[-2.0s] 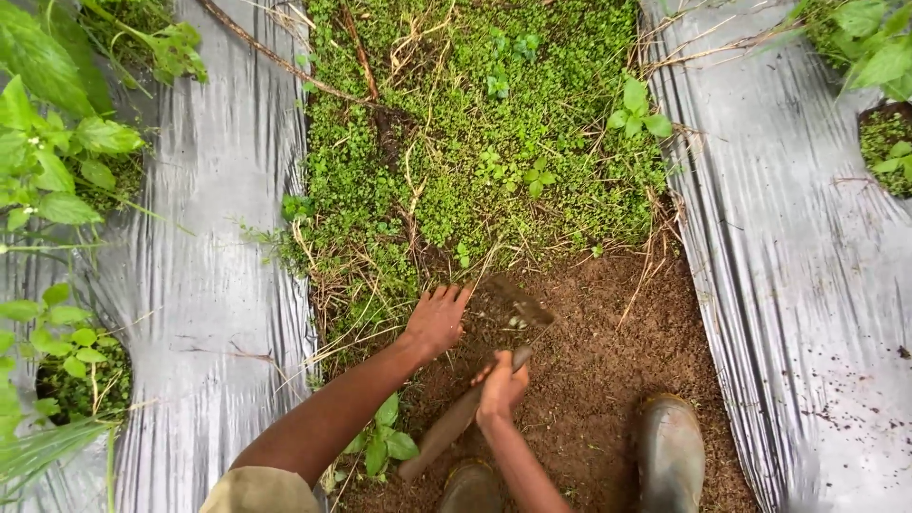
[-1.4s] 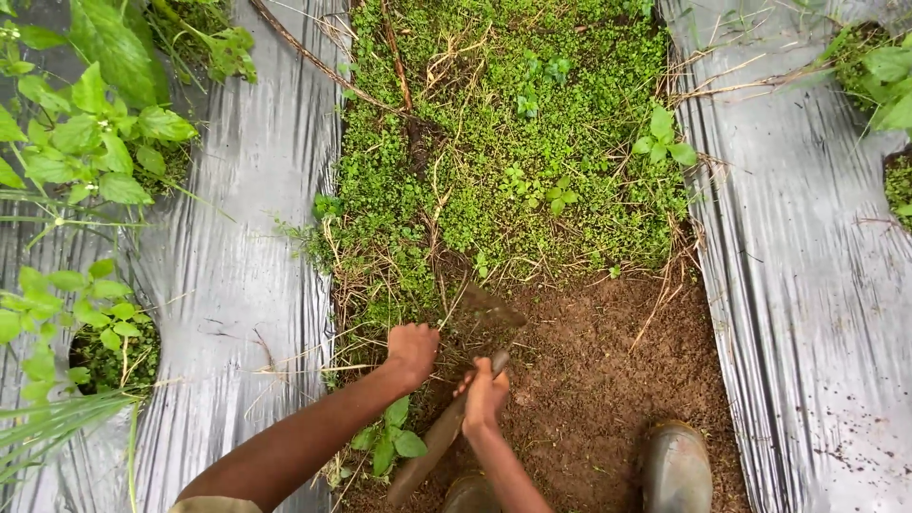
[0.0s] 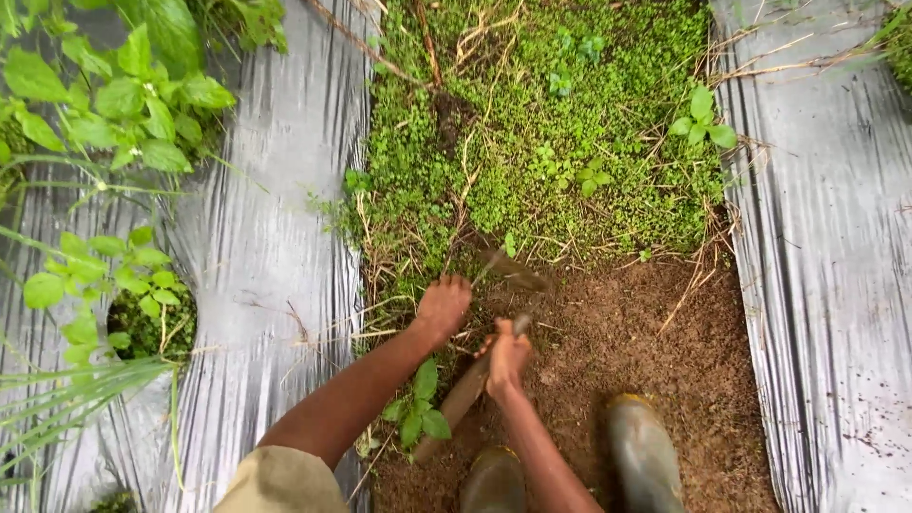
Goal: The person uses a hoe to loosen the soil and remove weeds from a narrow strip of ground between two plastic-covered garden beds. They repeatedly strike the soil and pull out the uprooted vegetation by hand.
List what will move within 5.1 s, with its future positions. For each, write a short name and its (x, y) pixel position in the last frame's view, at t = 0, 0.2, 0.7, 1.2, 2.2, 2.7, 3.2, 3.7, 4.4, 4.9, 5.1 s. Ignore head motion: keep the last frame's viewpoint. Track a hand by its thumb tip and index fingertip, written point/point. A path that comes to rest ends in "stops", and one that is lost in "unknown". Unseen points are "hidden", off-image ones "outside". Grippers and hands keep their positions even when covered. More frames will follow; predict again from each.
short wooden-handled hoe: (486, 362) (481, 377) (489, 374) (493, 366) (512, 356) (494, 363) (480, 372) (473, 386) (467, 392) (472, 393) (488, 351)
left hand: (453, 308)/(458, 291) (441, 310)/(447, 291) (440, 325)/(451, 308) (481, 294)/(486, 258) (483, 302)/(492, 288) (480, 301)/(486, 295) (442, 296)/(453, 285) (464, 296)/(470, 265) (431, 315)/(439, 308) (417, 341)/(432, 324) (421, 356)/(433, 333)
right hand: (498, 325)/(496, 330) (485, 336)/(484, 341) (485, 333)/(485, 340) (497, 326)/(493, 330) (518, 321)/(516, 324) (507, 330)/(500, 334) (490, 341)/(487, 347) (481, 350)/(478, 357) (470, 356)/(469, 361) (472, 353)/(473, 358) (481, 314)/(482, 320)

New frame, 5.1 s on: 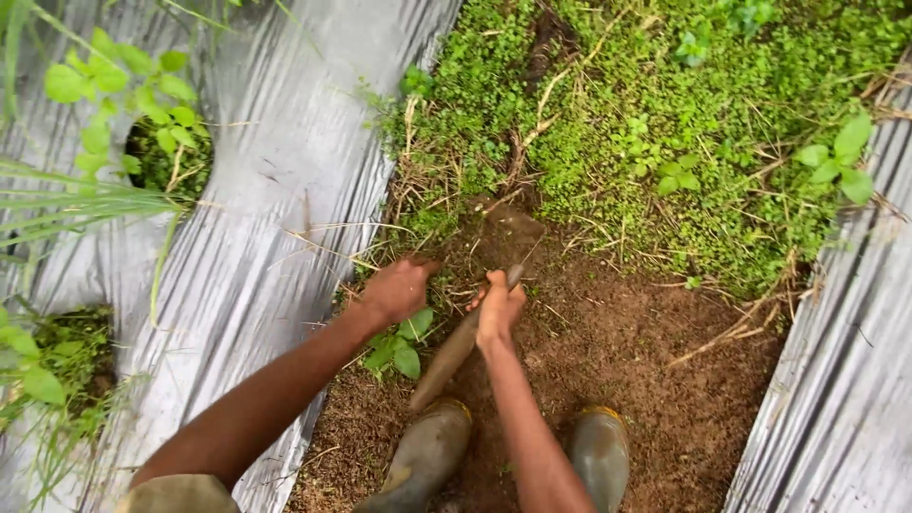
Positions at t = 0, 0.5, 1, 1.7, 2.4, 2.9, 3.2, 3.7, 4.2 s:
short wooden-handled hoe: (482, 312) (485, 298) (482, 312) (478, 308) (491, 323) (520, 315) (480, 332) (459, 344) (447, 346)
clump of weeds with a broad-leaved sprig: (395, 333) (393, 321) (377, 321) (371, 322) (370, 316) (367, 321) (357, 327) (366, 319) (366, 319)
left hand: (414, 291)/(435, 273) (440, 249)/(433, 211) (434, 242)/(436, 241) (438, 258)/(439, 253) (485, 267)/(465, 220) (433, 303)/(448, 290) (412, 296)/(421, 284) (456, 291)/(457, 244) (469, 282)/(451, 256)
right hand: (490, 274)/(488, 280) (490, 257)/(488, 262) (474, 274)/(474, 282) (487, 261)/(487, 267) (495, 283)/(491, 287) (532, 272)/(530, 275) (488, 289)/(486, 294) (482, 310)/(475, 312) (465, 325)/(453, 329)

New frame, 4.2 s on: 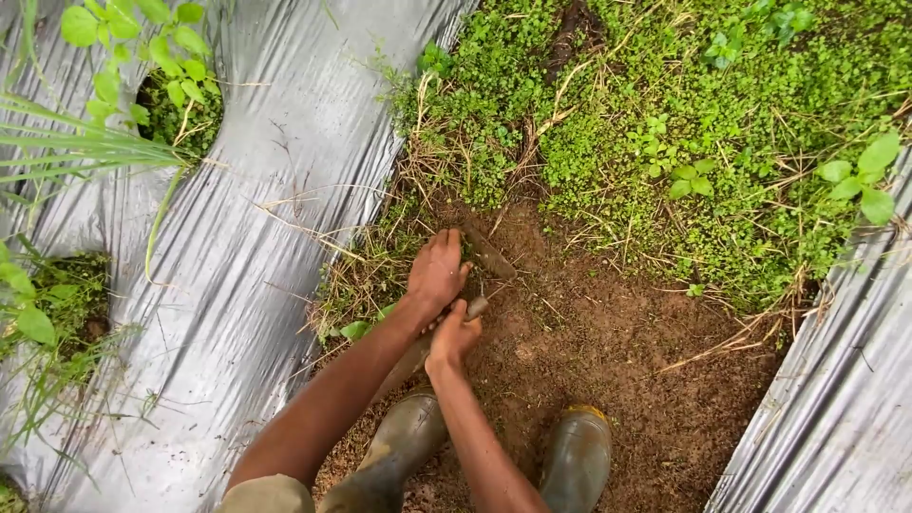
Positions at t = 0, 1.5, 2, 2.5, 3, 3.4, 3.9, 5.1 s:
short wooden-handled hoe: (442, 329) (437, 337) (429, 357) (475, 297) (464, 292) (465, 268) (465, 266) (474, 278)
clump of weeds with a broad-leaved sprig: (365, 292) (362, 293) (374, 297) (359, 315) (365, 325) stops
left hand: (470, 268)/(455, 241) (437, 270)/(446, 259) (432, 236)/(431, 215) (436, 300)/(430, 278) (406, 238)/(406, 218) (394, 230)/(393, 196) (393, 231)/(399, 216) (423, 244)/(416, 239)
right hand: (462, 311)/(449, 313) (459, 310)/(449, 313) (443, 320)/(436, 324) (482, 247)/(481, 257) (456, 245)/(458, 255) (463, 225)/(461, 232) (459, 224)/(455, 232) (471, 233)/(470, 238)

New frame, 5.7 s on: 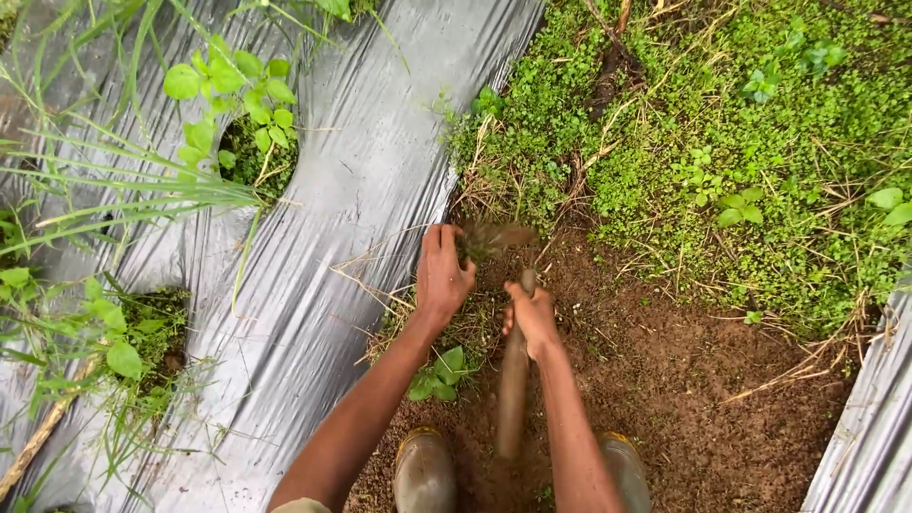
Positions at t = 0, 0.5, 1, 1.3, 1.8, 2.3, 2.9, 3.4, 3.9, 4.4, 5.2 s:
short wooden-handled hoe: (519, 331) (537, 317) (529, 308) (535, 335) (572, 330) (582, 331) (646, 343) (620, 335) (569, 334) (564, 334) (564, 325)
clump of weeds with a broad-leaved sprig: (433, 358) (433, 358) (433, 358) (450, 344) (458, 337) (491, 292) (472, 304) (472, 304) (465, 318) (466, 327) (474, 301)
left hand: (462, 261)/(458, 237) (466, 277)/(478, 266) (480, 283)/(490, 266) (474, 351)/(437, 290) (435, 373)/(452, 301) (451, 314)/(464, 246) (599, 358)/(599, 332) (529, 283)/(538, 280) (493, 286)/(495, 280) (489, 302)/(503, 299) (519, 309)/(530, 293)
right hand: (508, 287)/(506, 296) (543, 270)/(541, 274) (524, 262)/(522, 272) (518, 297)/(518, 304) (578, 287)/(579, 296) (591, 289)/(591, 298) (662, 301)/(658, 309) (635, 295)/(634, 305) (582, 299)/(583, 308) (588, 302)/(588, 312) (585, 287)/(584, 291)

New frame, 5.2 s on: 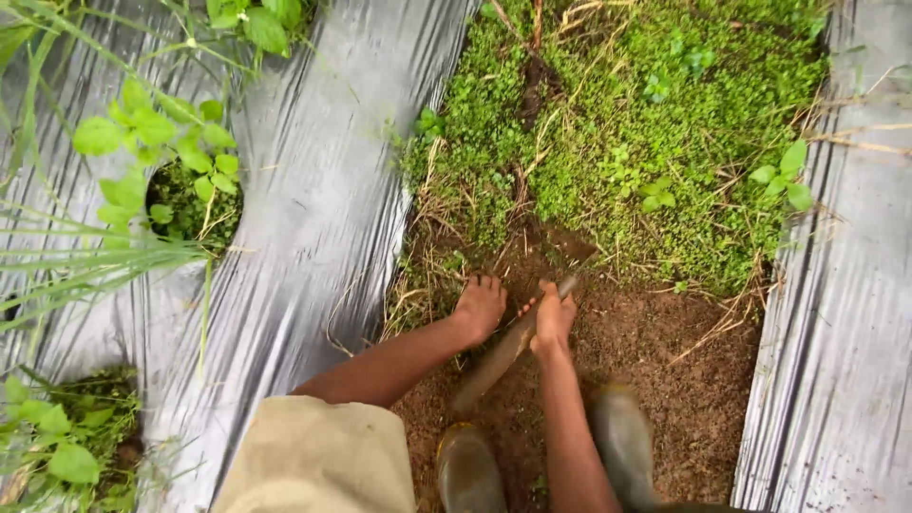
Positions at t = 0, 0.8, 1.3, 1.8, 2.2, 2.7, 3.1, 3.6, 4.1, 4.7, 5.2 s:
short wooden-handled hoe: (530, 323) (539, 288) (547, 266) (548, 260) (547, 267) (560, 282) (553, 297) stops
clump of weeds with a broad-leaved sprig: (422, 299) (422, 299) (422, 299) (422, 299) (422, 299) (422, 299) (422, 299) (441, 333) (454, 342) (445, 339) (439, 317)
pale dry branching twig: (540, 144) (540, 144) (540, 144) (540, 144) (537, 135) (553, 140) (542, 156) (513, 221) (507, 230) stops
left hand: (487, 316)/(494, 299) (510, 259)/(518, 250) (524, 198)/(527, 180) (526, 195)/(512, 155) (528, 206)/(507, 169) (531, 202)/(517, 171) (506, 230)/(495, 203) (457, 303)/(448, 277) (442, 310)/(451, 282) (474, 281)/(471, 275) (513, 272)/(500, 245)
right hand: (543, 285)/(542, 289) (539, 253)/(538, 257) (550, 233)/(545, 237) (553, 223)/(549, 229) (546, 231)/(547, 237) (557, 243)/(561, 250) (565, 263)/(563, 265) (529, 257)/(546, 242) (496, 275)/(487, 259) (525, 249)/(523, 213) (516, 243)/(508, 228)

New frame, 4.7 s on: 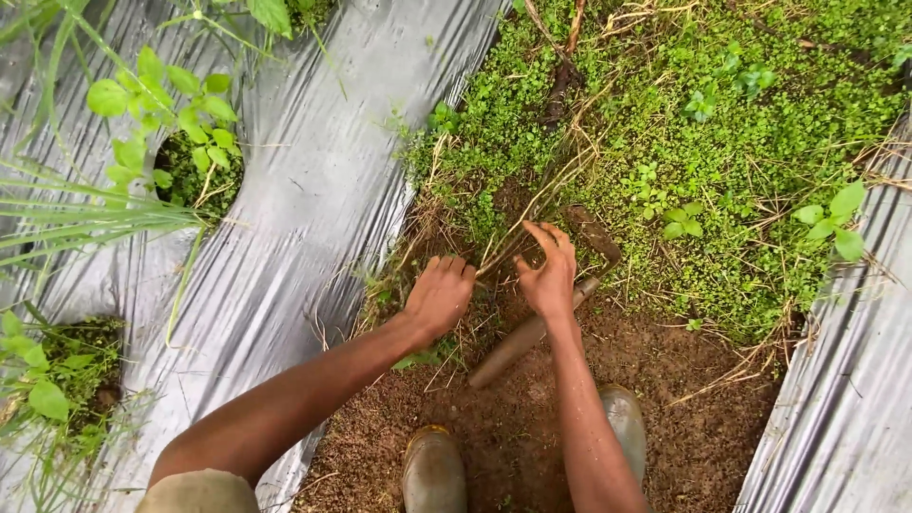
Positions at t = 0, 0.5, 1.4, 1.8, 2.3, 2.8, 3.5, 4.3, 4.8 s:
clump of weeds with a broad-leaved sprig: (420, 342) (411, 319) (432, 343) (432, 343) (432, 343) (432, 343) (432, 343) (413, 346) (415, 350)
pale dry branching twig: (513, 239) (509, 241) (499, 253) (495, 253) (494, 245) (483, 263) (429, 307) (427, 308) (428, 300)
left hand: (463, 288)/(462, 281) (501, 284)/(494, 254) (490, 254)/(484, 257) (488, 252)/(482, 261) (484, 242)/(482, 256) (466, 240)/(469, 233) (427, 237)/(407, 211) (438, 315)/(434, 247) (438, 316)/(446, 251)
right hand: (519, 262)/(521, 224) (509, 254)/(503, 238) (504, 257)/(505, 246) (504, 255)/(504, 246) (501, 253)/(498, 248) (498, 263)/(495, 253) (369, 395)/(366, 382) (430, 339)/(419, 330) (442, 292)/(447, 277)

